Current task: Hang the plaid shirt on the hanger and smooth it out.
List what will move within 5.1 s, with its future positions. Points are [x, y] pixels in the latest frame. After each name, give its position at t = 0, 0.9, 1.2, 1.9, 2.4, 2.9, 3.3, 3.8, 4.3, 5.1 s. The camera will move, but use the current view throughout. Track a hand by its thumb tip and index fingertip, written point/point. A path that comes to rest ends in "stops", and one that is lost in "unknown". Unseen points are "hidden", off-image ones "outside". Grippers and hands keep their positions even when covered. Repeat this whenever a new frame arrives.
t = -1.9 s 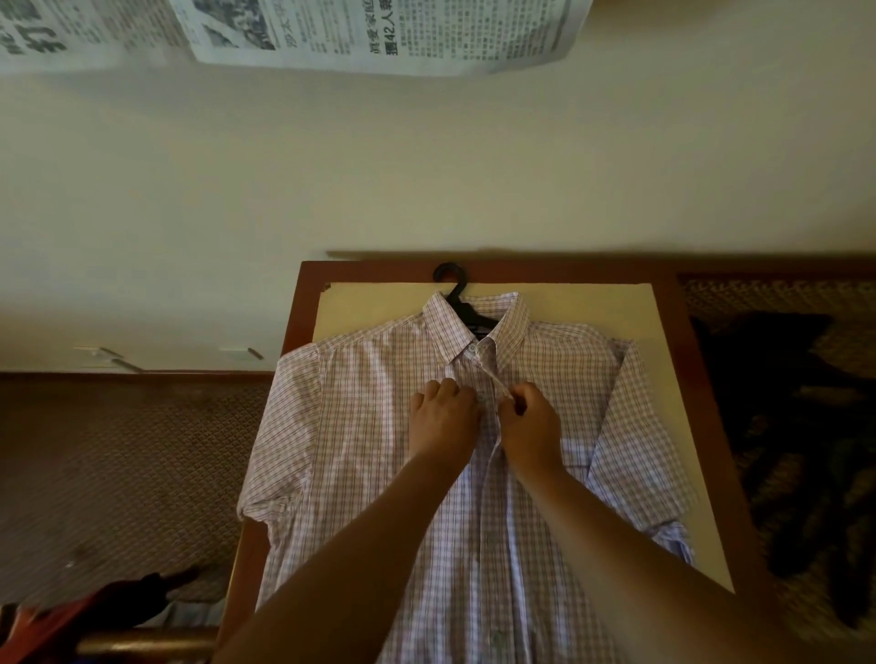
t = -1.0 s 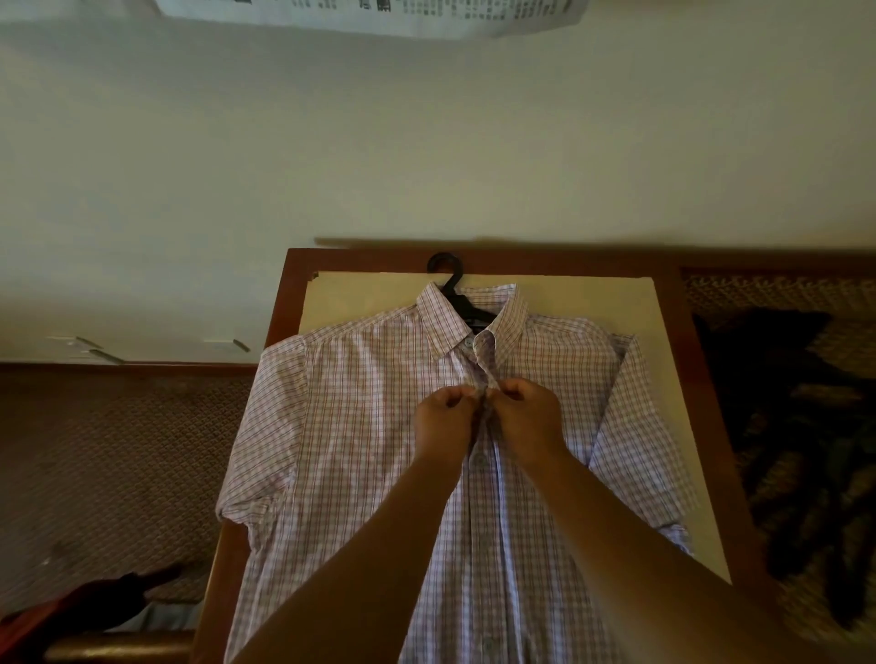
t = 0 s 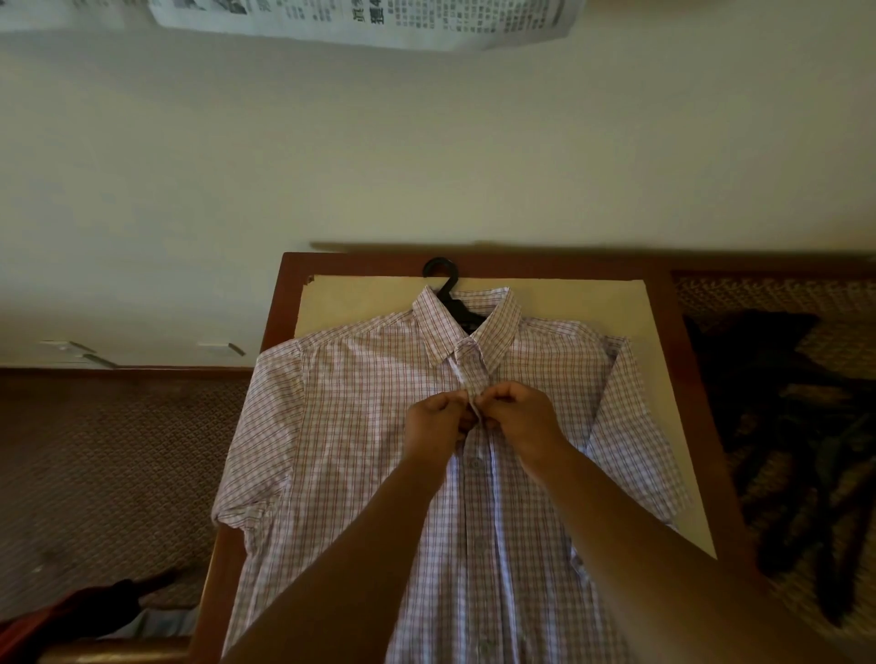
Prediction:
left hand: [461, 400]/[475, 411] [449, 401]/[461, 409] [450, 401]/[459, 409] [429, 357]/[443, 347] [434, 351]/[445, 350] [453, 343]/[457, 334] [456, 347]/[459, 334] [455, 345]/[464, 360] stops
right hand: [477, 400]/[477, 401] [470, 396]/[464, 400] [475, 397]/[466, 404] [463, 335]/[469, 360] [468, 316]/[479, 345] [488, 354]/[483, 342] [491, 366]/[488, 382] [494, 355]/[488, 368] [476, 350]/[468, 355] [473, 351]/[466, 356]

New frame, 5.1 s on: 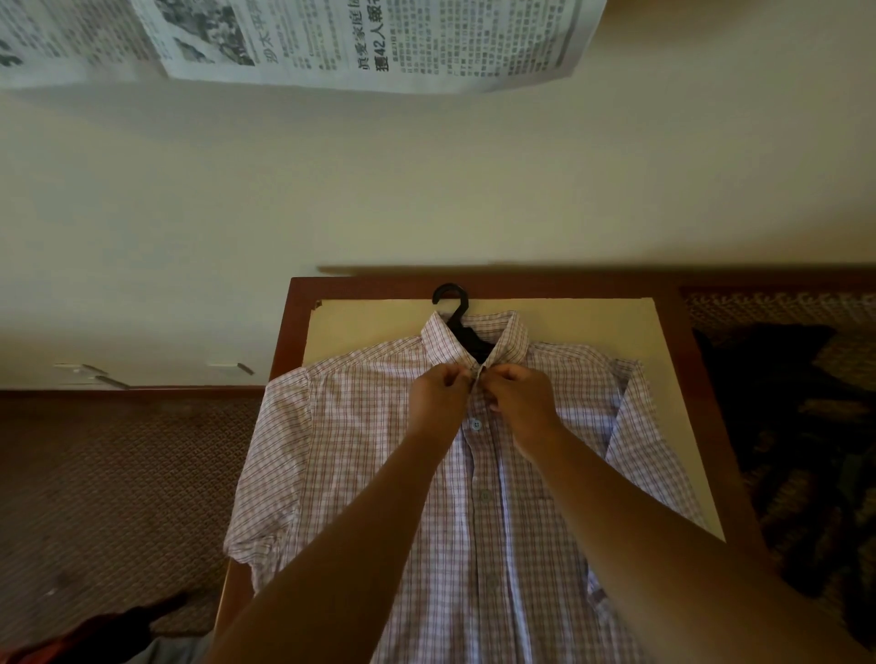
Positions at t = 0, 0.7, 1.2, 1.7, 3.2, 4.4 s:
plaid shirt on a black hanger: [476, 504] [476, 500] [477, 496] [476, 494] [476, 514] [521, 531]
left hand: [464, 371]/[474, 382] [466, 363]/[475, 366] [465, 352]/[473, 364] [463, 392]/[420, 351] [534, 418]/[516, 368] [614, 451]/[588, 404]
right hand: [482, 375]/[476, 380] [481, 366]/[475, 375] [487, 359]/[483, 371] [486, 324]/[475, 306] [606, 449]/[629, 411] [648, 530]/[657, 481]

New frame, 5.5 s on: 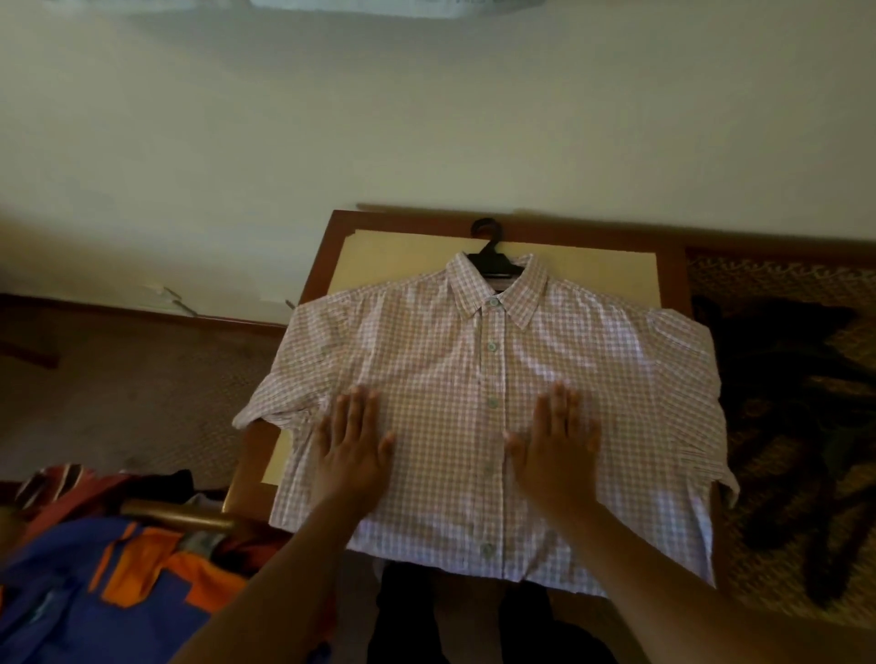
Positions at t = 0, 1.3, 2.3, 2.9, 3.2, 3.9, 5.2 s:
plaid shirt on a black hanger: [490, 418] [468, 410] [464, 407] [485, 415] [485, 415] [485, 415] [485, 385]
left hand: [392, 432]/[368, 388] [253, 396]/[259, 416] [230, 378]/[240, 376] [284, 359]/[279, 326] [336, 334]/[325, 304] [458, 309]/[435, 273] [455, 269]/[448, 259]
right hand: [513, 427]/[543, 406] [317, 349]/[340, 314] [309, 345]/[333, 310] [331, 337]/[354, 303] [374, 345]/[411, 318] [486, 263]/[472, 223] [525, 278]/[541, 266]

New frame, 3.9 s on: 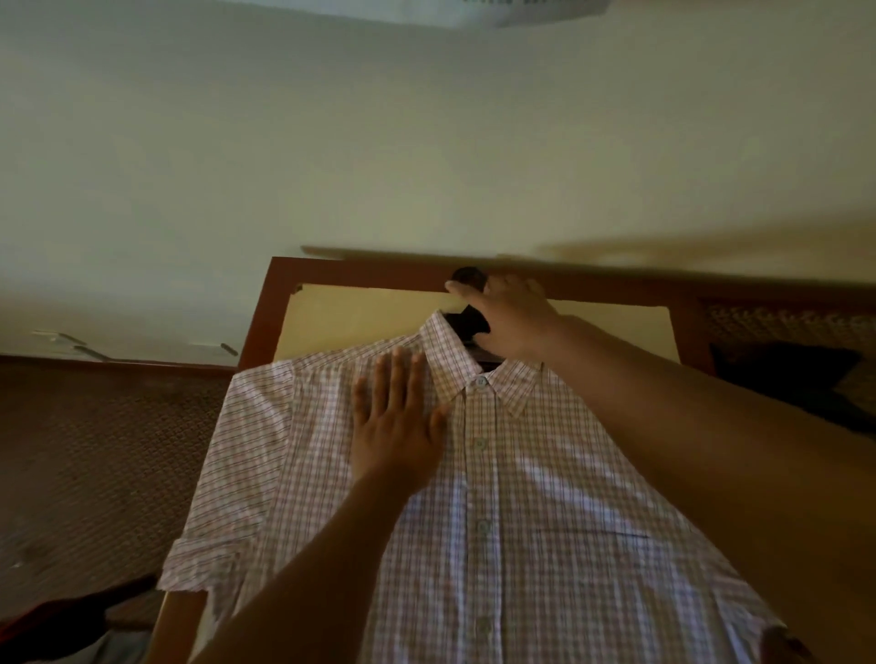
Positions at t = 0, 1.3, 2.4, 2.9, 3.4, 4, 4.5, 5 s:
plaid shirt on a black hanger: [479, 513] [479, 482] outside hidden hidden hidden hidden hidden
left hand: [443, 399]/[411, 350] [434, 338]/[424, 324] [729, 389]/[608, 442] unknown
right hand: [473, 330]/[452, 279] [521, 348]/[538, 328] outside unknown

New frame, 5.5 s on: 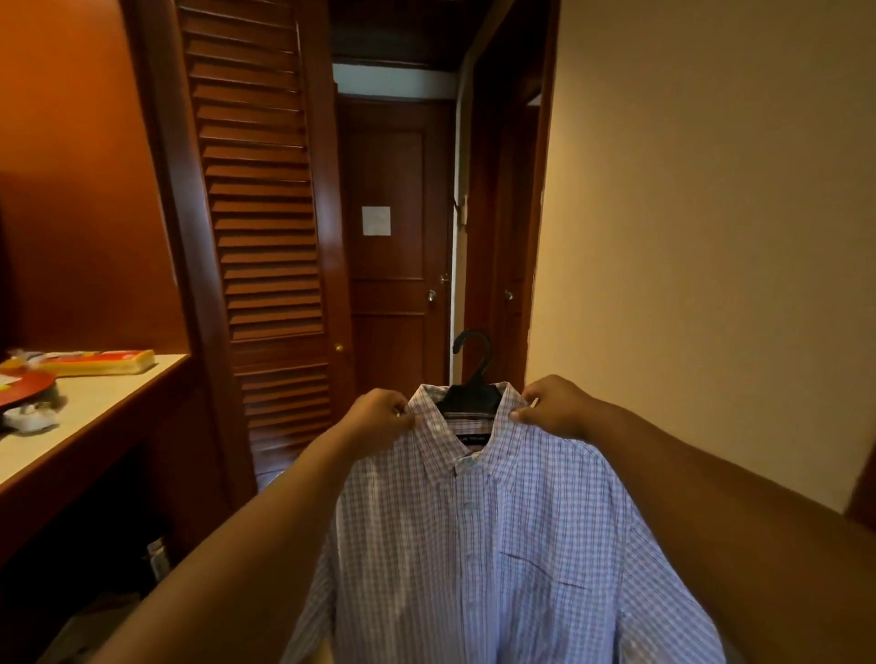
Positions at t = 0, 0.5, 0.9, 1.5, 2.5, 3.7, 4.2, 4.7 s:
plaid shirt on a black hanger: [476, 548] [465, 423] [449, 370] [414, 335] [288, 280] [195, 217] stops
left hand: [419, 414]/[415, 422] [431, 332]/[428, 335] [421, 300]/[418, 304] [393, 279]/[388, 282] [268, 239]/[259, 238] [159, 184]/[155, 186] unknown
right hand: [510, 413]/[516, 422] [482, 327]/[485, 331] [459, 294]/[460, 296] [421, 276]/[426, 276] [293, 236]/[296, 238] [206, 179]/[207, 179] unknown

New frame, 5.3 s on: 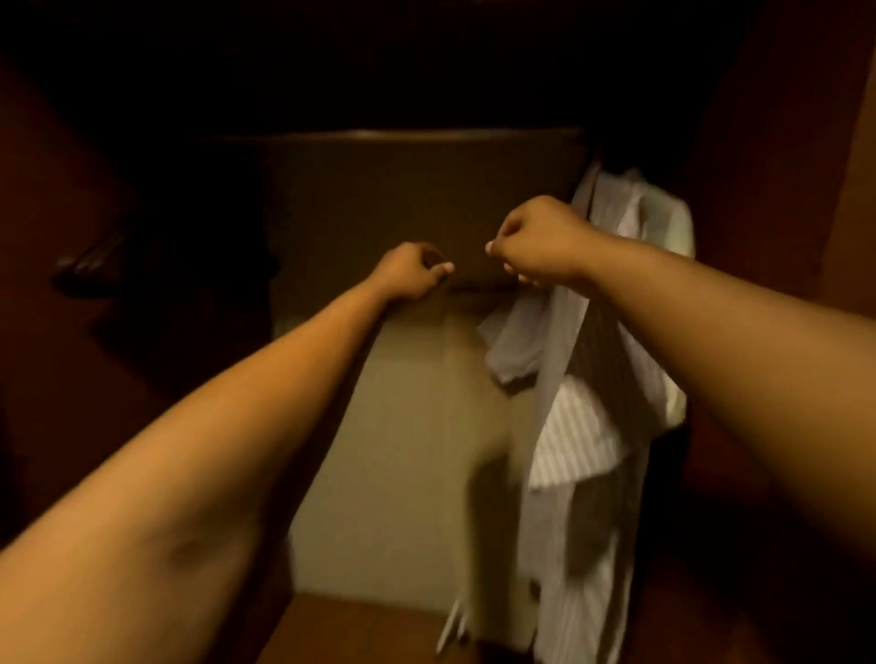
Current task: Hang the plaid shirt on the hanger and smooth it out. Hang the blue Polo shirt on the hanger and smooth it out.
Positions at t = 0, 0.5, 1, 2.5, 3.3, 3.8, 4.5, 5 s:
left hand: [451, 264]/[443, 263] outside unknown
right hand: [488, 245]/[499, 262] outside unknown

